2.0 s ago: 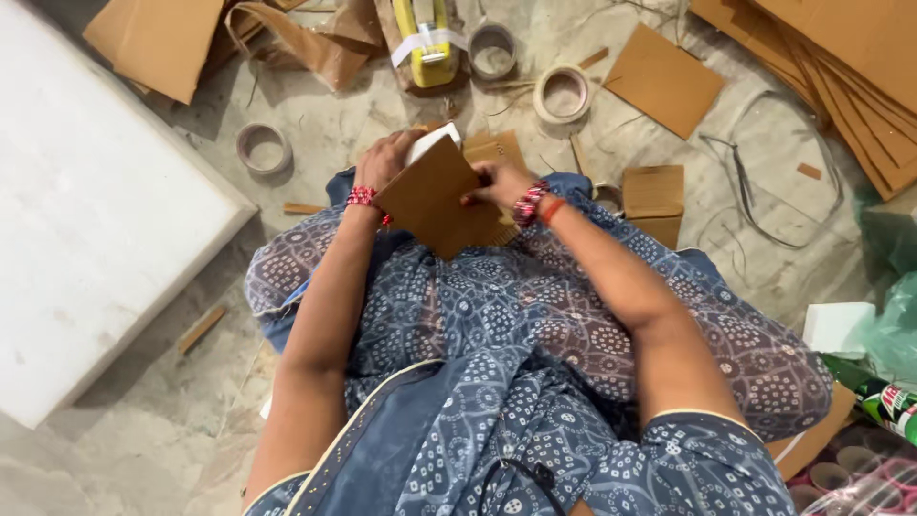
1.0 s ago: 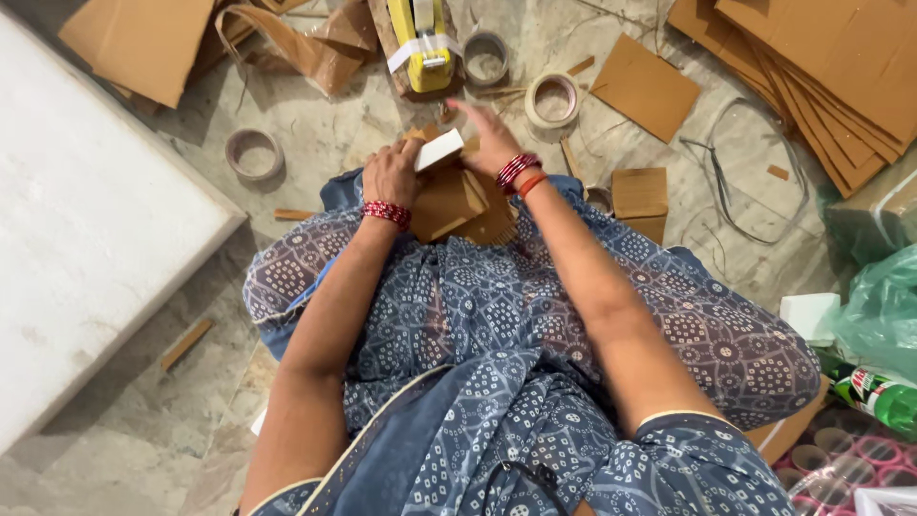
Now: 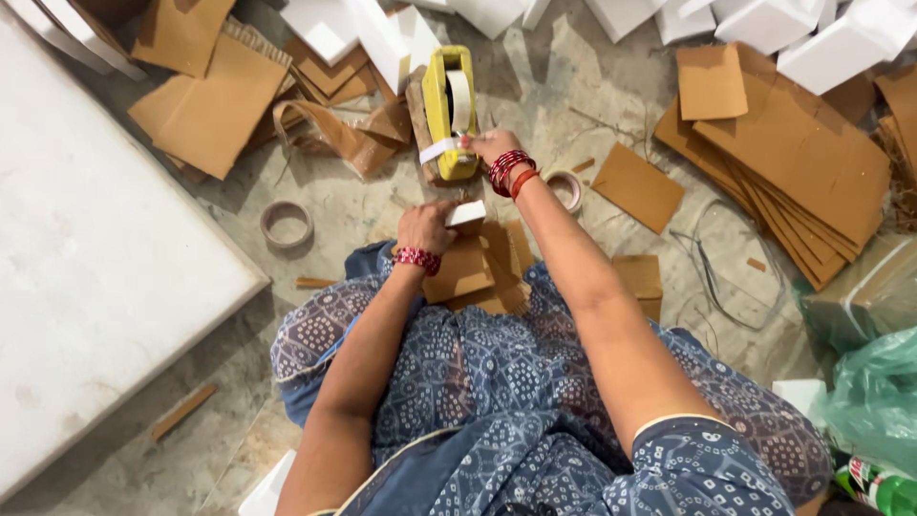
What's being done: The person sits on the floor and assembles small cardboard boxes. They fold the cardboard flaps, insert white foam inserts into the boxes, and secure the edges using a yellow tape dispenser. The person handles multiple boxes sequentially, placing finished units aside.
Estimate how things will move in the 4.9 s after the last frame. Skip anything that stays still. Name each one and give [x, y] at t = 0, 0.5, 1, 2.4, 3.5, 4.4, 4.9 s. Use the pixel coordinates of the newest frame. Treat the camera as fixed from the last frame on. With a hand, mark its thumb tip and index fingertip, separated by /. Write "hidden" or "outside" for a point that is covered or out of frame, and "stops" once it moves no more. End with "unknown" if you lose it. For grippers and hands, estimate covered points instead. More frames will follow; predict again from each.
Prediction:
white foam corner piece: [464, 215] [472, 217] [469, 218] [469, 225] [493, 218] [495, 221] [481, 226]
brown cardboard liner: [458, 264] [460, 269] [460, 263] [464, 270] [478, 270] [487, 273] [486, 270]
left hand: [452, 229]/[455, 205] [458, 230]/[462, 211] [456, 226]/[464, 204] [447, 238]/[446, 213] [467, 238]/[471, 210] [469, 237]/[466, 218] [463, 237]/[467, 220]
right hand: [460, 142]/[471, 153] [483, 246]/[486, 246] [481, 230]/[483, 209] [473, 243]/[478, 213] [481, 256]/[481, 256] [482, 241]/[486, 246] [466, 171]/[466, 178]

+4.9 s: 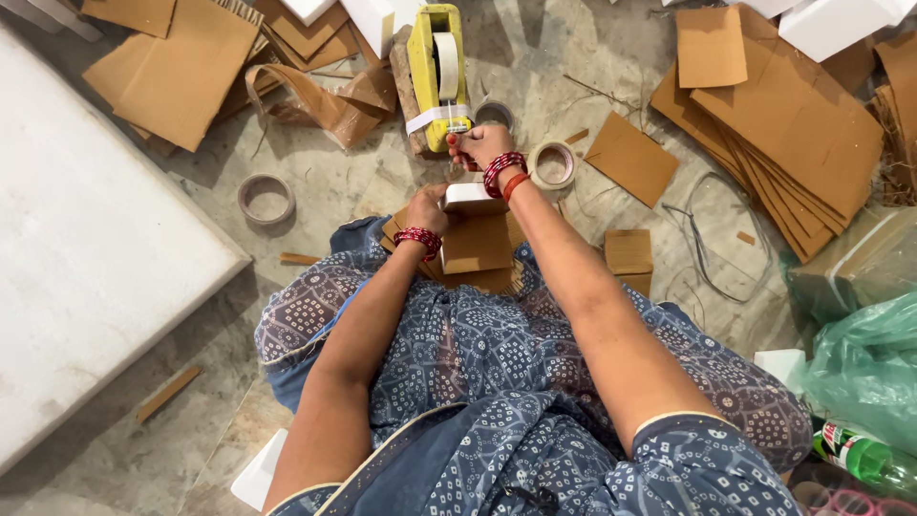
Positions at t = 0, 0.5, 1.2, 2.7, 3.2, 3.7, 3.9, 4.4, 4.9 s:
white foam corner piece: [470, 195] [464, 198] [470, 183] [458, 177] [456, 180] [457, 172] [458, 175] [449, 177] [448, 178]
brown cardboard liner: [476, 241] [476, 242] [475, 241] [454, 234] [451, 231] [458, 219] [457, 222] [449, 224] [451, 229]
left hand: [452, 207]/[455, 189] [443, 208]/[441, 180] [463, 208]/[445, 180] [449, 190]/[448, 166] [445, 190]/[445, 170] [445, 192]/[439, 168] [444, 191]/[441, 167] [444, 187]/[440, 161] [433, 189]/[439, 170]
right hand: [454, 138]/[453, 146] [470, 178]/[477, 178] [475, 195]/[477, 169] [477, 206]/[477, 203] [464, 195]/[479, 188] [450, 124]/[447, 131] [442, 130]/[443, 135] [454, 163]/[451, 160] [453, 187]/[451, 160]

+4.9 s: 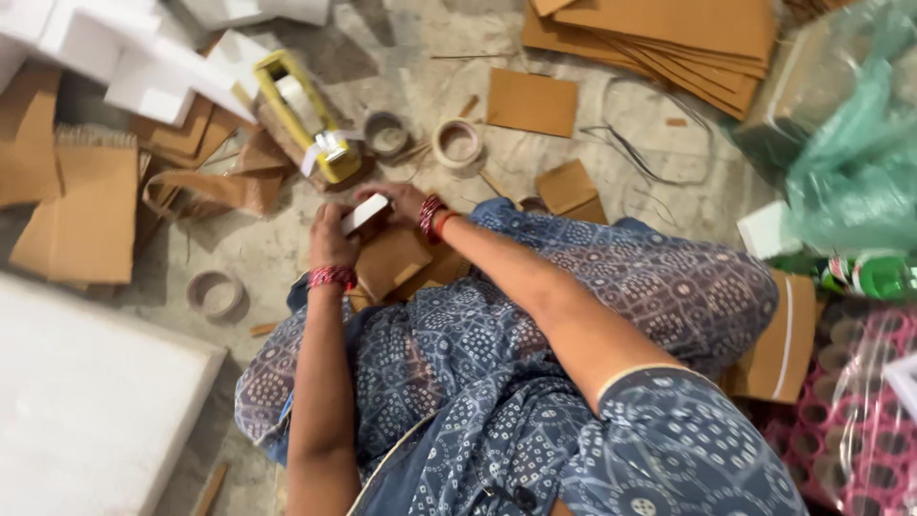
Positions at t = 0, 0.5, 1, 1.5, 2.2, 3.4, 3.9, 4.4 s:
white foam corner piece: [364, 214] [366, 214] [396, 206] [401, 194] [402, 200] [394, 210] [388, 223] [397, 204]
brown cardboard liner: [390, 258] [390, 252] [418, 247] [415, 250] [412, 248] [423, 246] [426, 256] [411, 247]
left hand: [354, 231]/[349, 212] [353, 235]/[334, 216] [385, 232]/[374, 206] [384, 223]/[373, 198] [389, 231]/[379, 203] [382, 230]/[365, 219] [391, 231]/[380, 212] [379, 223]/[363, 196]
right hand: [375, 219]/[360, 195] [408, 204]/[401, 191] [342, 147]/[353, 145] [392, 219]/[395, 222] [403, 233]/[397, 230] [382, 201]/[390, 197] [376, 220]/[363, 201] [416, 215]/[391, 165]

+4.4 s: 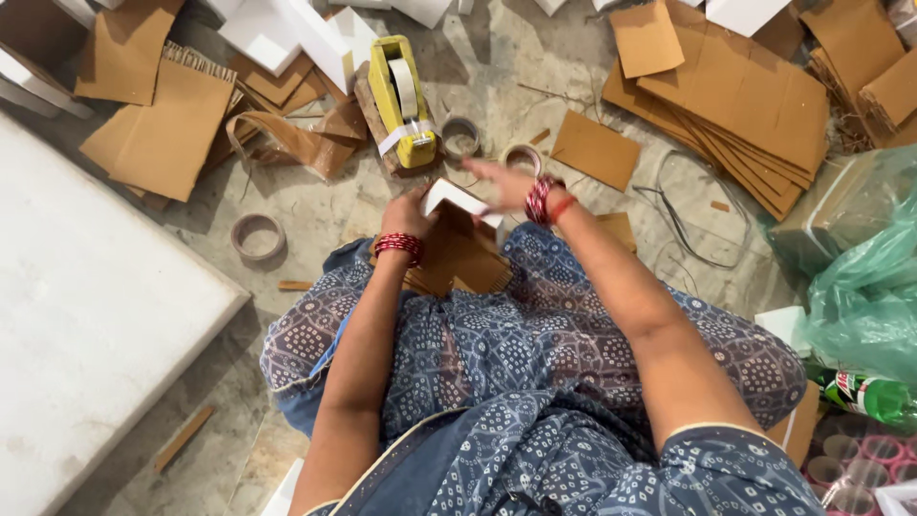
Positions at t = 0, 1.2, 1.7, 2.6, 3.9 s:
white foam corner piece: [458, 199] [464, 197] [439, 197] [473, 242] [441, 180]
brown cardboard liner: [458, 244] [443, 241] [441, 250] hidden [441, 219]
left hand: [437, 212]/[430, 182] [430, 216]/[430, 194] [432, 213]/[429, 189] [454, 245]/[463, 229] [414, 226]/[398, 208]
right hand: [476, 214]/[466, 161] [450, 229]/[448, 224] [448, 208]/[437, 205] [457, 203]/[465, 192] [485, 231]/[488, 223]

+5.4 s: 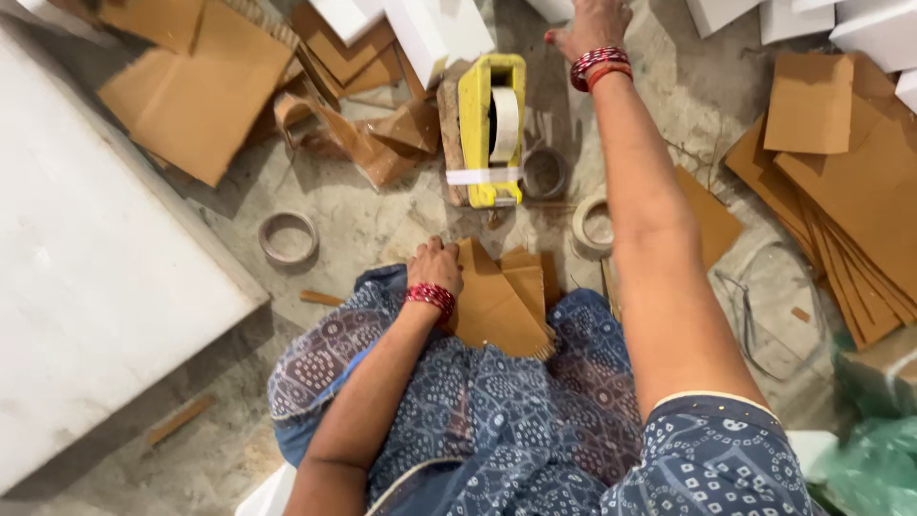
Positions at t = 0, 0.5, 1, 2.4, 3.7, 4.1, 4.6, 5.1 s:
white foam corner piece: hidden hidden [556, 69] [583, 323] [485, 321] [491, 313] stops
flat brown cardboard sheet: [494, 301] [494, 301] [494, 301] [479, 279] [441, 277] [546, 327] stops
creased cardboard piece: [657, 332] [657, 332] hidden hidden hidden [675, 343] [714, 319] [714, 340]
left hand: [459, 269]/[453, 254] [458, 281]/[460, 255] [462, 268]/[462, 256] [442, 259]/[440, 234] [471, 288]/[467, 255] [461, 297]/[482, 265] stops
right hand: [548, 38]/[570, 1] [588, 111]/[605, 92] [599, 74]/[615, 69] [631, 342]/[609, 331] [489, 278]/[475, 260] [652, 320]/[684, 298] [710, 317]/[721, 316] [717, 332]/[724, 328]

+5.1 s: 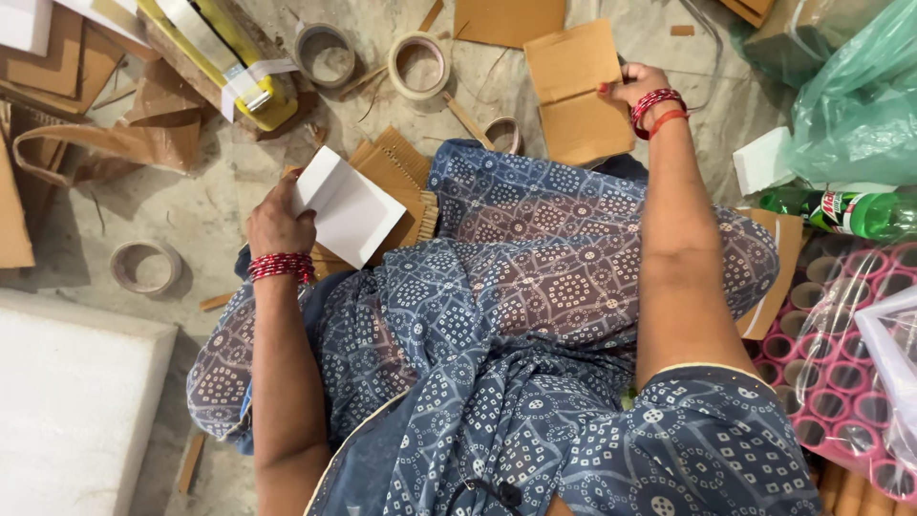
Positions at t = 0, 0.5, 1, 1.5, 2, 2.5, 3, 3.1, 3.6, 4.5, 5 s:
white foam corner piece: [347, 206] [350, 208] [351, 202] [353, 201] [355, 201] [330, 167] [358, 198] [340, 202] [346, 150] [336, 159] [336, 174]
creased cardboard piece: [579, 92] [548, 52] [470, 149] [468, 155] [509, 92] [384, 204] [395, 175] [368, 194] [369, 198] [377, 206] [394, 203]
left hand: [311, 213]/[298, 169] [314, 212]/[302, 170] [314, 206]/[304, 166] [315, 204]/[307, 166] [312, 202]/[308, 166] [322, 189]/[316, 162] [316, 196]/[321, 162] [324, 188]/[321, 161] [332, 198]/[327, 154] [350, 189]/[312, 150] [331, 180]/[314, 146]
right hand: [596, 85]/[603, 77] [538, 65]/[517, 67] [473, 148]/[477, 95] [462, 185]/[457, 120] [537, 95]/[534, 79] [413, 190]/[394, 171] [393, 211]/[398, 159] [369, 246]/[365, 194] [387, 222]/[369, 221] [392, 190]/[406, 159] [406, 193]/[396, 171]

